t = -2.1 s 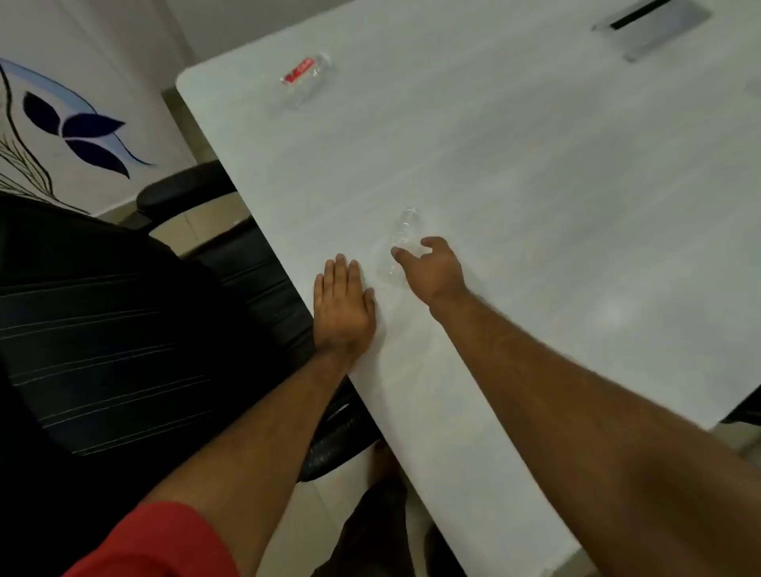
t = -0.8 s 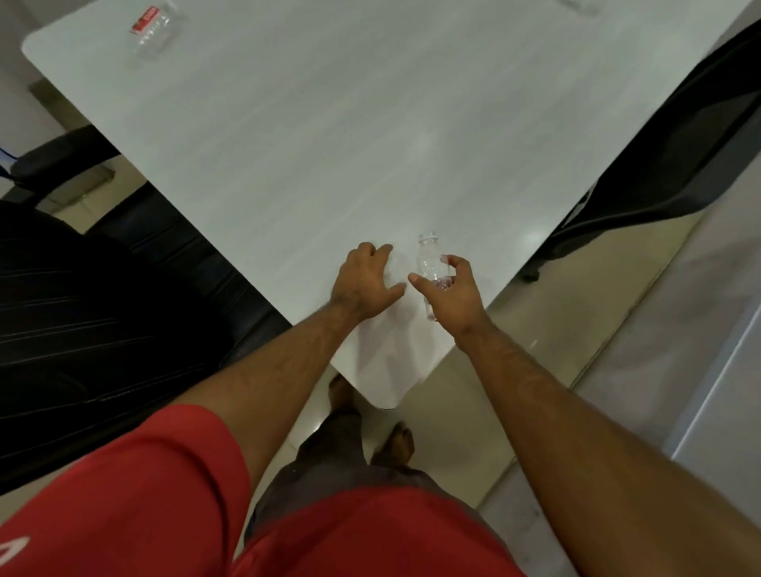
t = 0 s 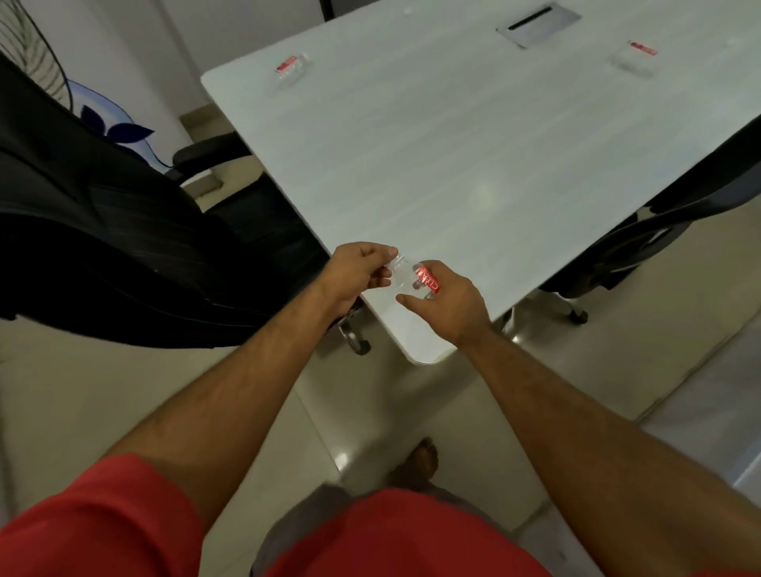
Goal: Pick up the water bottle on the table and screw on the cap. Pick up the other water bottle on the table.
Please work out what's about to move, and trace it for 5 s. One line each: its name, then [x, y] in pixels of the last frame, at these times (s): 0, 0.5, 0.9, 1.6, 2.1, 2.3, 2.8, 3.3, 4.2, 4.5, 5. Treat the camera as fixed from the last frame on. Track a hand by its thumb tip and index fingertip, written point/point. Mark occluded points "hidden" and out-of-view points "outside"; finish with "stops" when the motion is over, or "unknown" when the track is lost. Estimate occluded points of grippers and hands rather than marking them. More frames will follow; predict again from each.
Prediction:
clear plastic bottle with red label: [416, 280] [168, 450] outside outside outside outside outside [38, 24] [222, 61] [221, 60] [152, 41]
clear plastic bottle with red label: [291, 68] [291, 68] [291, 68] [291, 68] [291, 68] [291, 68] [291, 68] [291, 68] [290, 66] [284, 75] [171, 32]
white bottle cap: hidden hidden hidden outside outside outside outside outside [234, 43] [233, 41] [163, 18]
left hand: [390, 255]/[391, 264] [141, 429]/[150, 428] outside outside outside outside outside outside [285, 58]/[292, 56] [279, 67]/[289, 66] [162, 21]/[178, 32]
right hand: [394, 298]/[412, 271] [146, 475]/[171, 453] outside outside outside outside outside [40, 5]/[50, 19] [235, 53]/[225, 59] [233, 50]/[227, 58] [158, 39]/[154, 37]

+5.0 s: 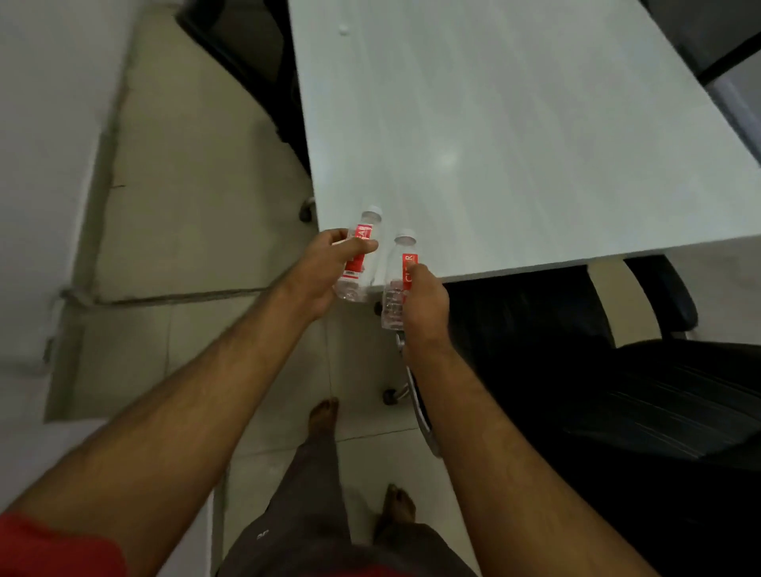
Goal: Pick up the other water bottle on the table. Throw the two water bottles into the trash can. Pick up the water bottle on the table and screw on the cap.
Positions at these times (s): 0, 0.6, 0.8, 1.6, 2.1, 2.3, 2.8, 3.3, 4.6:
clear plastic bottle with red label: [400, 282] outside outside outside outside outside outside hidden hidden
clear plastic bottle with red label: [359, 255] outside outside outside outside outside outside hidden hidden
white bottle cap: [407, 234] outside outside outside outside outside outside hidden hidden
left hand: [374, 248]/[366, 244] outside outside outside outside outside outside outside [82, 119]/[80, 102]
right hand: [407, 271]/[392, 276] outside outside outside outside outside outside outside [229, 104]/[222, 117]

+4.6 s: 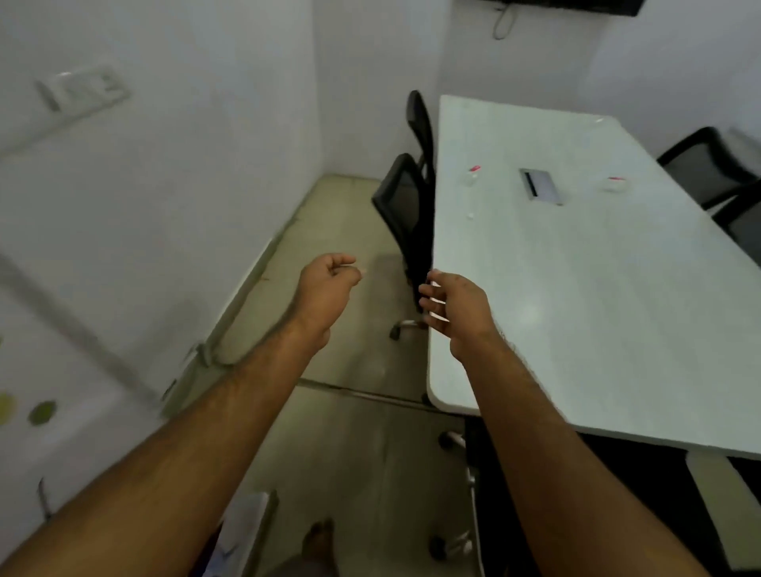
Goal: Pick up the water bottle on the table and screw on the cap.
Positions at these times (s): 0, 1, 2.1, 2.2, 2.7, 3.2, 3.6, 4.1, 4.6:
clear plastic bottle with red label: [473, 174] [473, 174] [472, 171] [470, 169] [452, 144] [412, 108] [366, 87] [339, 63] [369, 55]
white bottle cap: [470, 215] [470, 215] hidden hidden [453, 129] [411, 89] [363, 60] [337, 43] [368, 36]
left hand: [362, 266]/[359, 257] [472, 205]/[474, 195] [460, 151]/[457, 154] [460, 149]/[456, 151] [452, 124]/[456, 128] [407, 87]/[411, 89] [357, 59]/[363, 57] [333, 43]/[338, 44] [366, 34]/[371, 34]
right hand: [435, 272]/[428, 277] [491, 199]/[488, 203] [464, 165]/[474, 172] [464, 165]/[471, 171] [441, 139]/[459, 138] [398, 100]/[414, 99] [354, 76]/[365, 77] [332, 51]/[338, 58] [368, 37]/[366, 46]

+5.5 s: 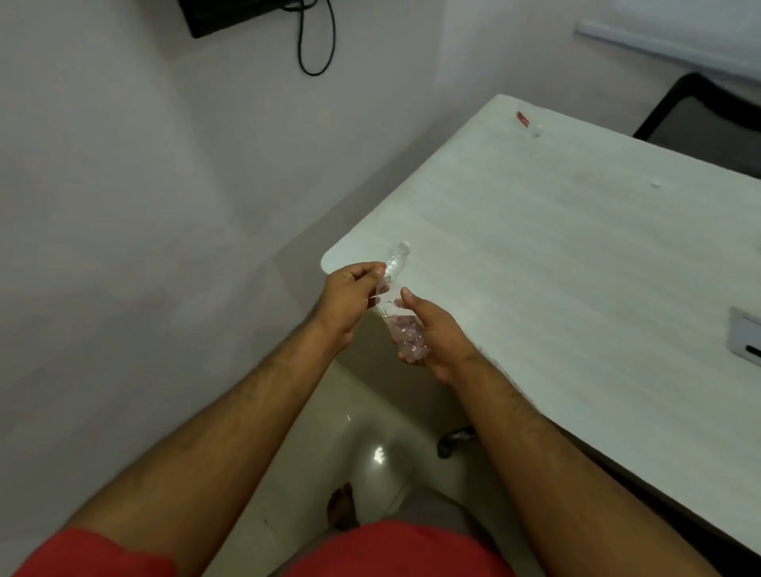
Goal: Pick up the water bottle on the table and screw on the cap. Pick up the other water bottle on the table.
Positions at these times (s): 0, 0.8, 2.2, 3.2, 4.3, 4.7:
clear plastic bottle with red label: [403, 325] [431, 270] outside hidden hidden hidden
clear plastic bottle with red label: [394, 263] [399, 259] outside hidden hidden hidden
left hand: [379, 271]/[387, 267] [407, 261]/[394, 251] unknown
right hand: [401, 292]/[390, 309] [435, 257]/[445, 262] unknown

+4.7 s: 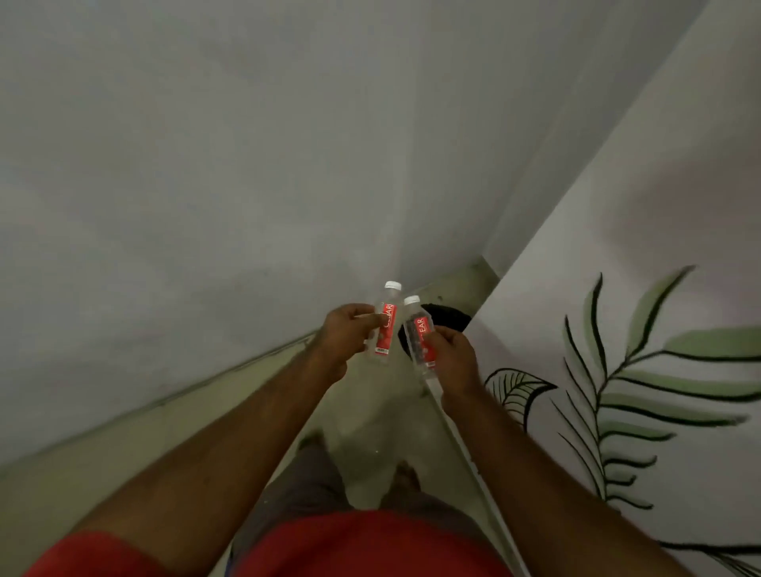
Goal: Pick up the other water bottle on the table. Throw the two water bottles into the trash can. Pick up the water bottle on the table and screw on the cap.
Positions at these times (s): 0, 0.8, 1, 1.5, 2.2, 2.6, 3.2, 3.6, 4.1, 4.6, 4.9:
clear plastic bottle with red label: [420, 338] [424, 324] [428, 336] [427, 324] hidden hidden hidden hidden hidden hidden hidden
clear plastic bottle with red label: [385, 320] [422, 308] [427, 322] [430, 313] hidden hidden hidden hidden hidden hidden hidden
white bottle cap: [411, 301] [440, 316] [443, 329] hidden hidden hidden hidden hidden hidden hidden hidden
left hand: [385, 314]/[381, 311] [425, 306]/[423, 307] [436, 318]/[428, 320] [423, 315]/[425, 316] [369, 355]/[385, 356] outside unknown
right hand: [422, 329]/[422, 326] [424, 320]/[426, 325] [430, 330]/[433, 338] [427, 325]/[431, 328] [363, 384]/[374, 388] outside unknown

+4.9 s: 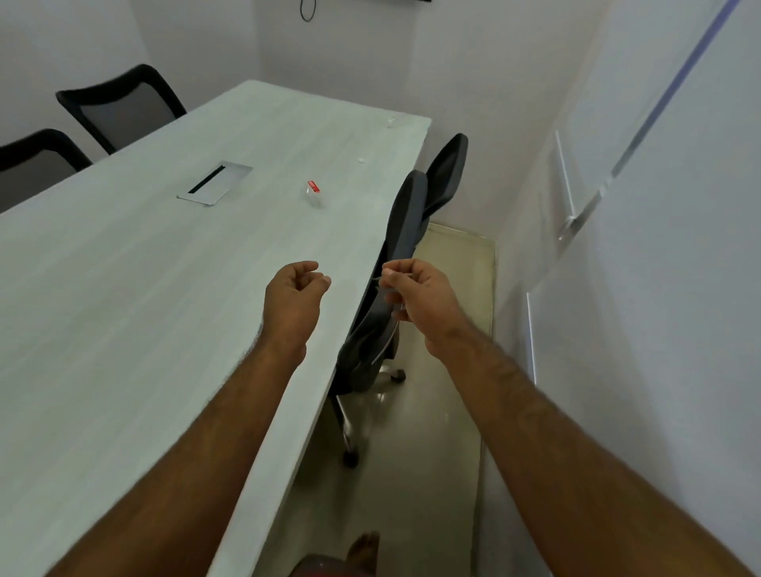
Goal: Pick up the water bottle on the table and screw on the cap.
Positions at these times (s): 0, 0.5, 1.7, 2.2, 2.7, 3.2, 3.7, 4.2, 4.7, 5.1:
clear plastic bottle with red label: [313, 193] [313, 193] [340, 168] [385, 148] [382, 149] [395, 133] [418, 115] [422, 99] [436, 94] [422, 102]
white bottle cap: [361, 159] [361, 159] [361, 159] [361, 159] [357, 149] [376, 122] [408, 95] [412, 91] [423, 82] [410, 91]
left hand: [324, 275]/[318, 264] [364, 168]/[355, 164] [357, 163]/[342, 167] [370, 152]/[358, 152] [363, 143]/[354, 146] [382, 115]/[380, 119] [409, 89]/[410, 89] [416, 83]/[413, 84] [424, 80]/[427, 75] [406, 93]/[404, 95]
right hand: [389, 272]/[384, 271] [408, 150]/[403, 150] [356, 150]/[356, 159] [386, 137]/[386, 139] [384, 136]/[384, 140] [400, 119]/[395, 122] [424, 102]/[417, 99] [428, 93]/[423, 88] [437, 78]/[431, 88] [421, 88]/[417, 98]

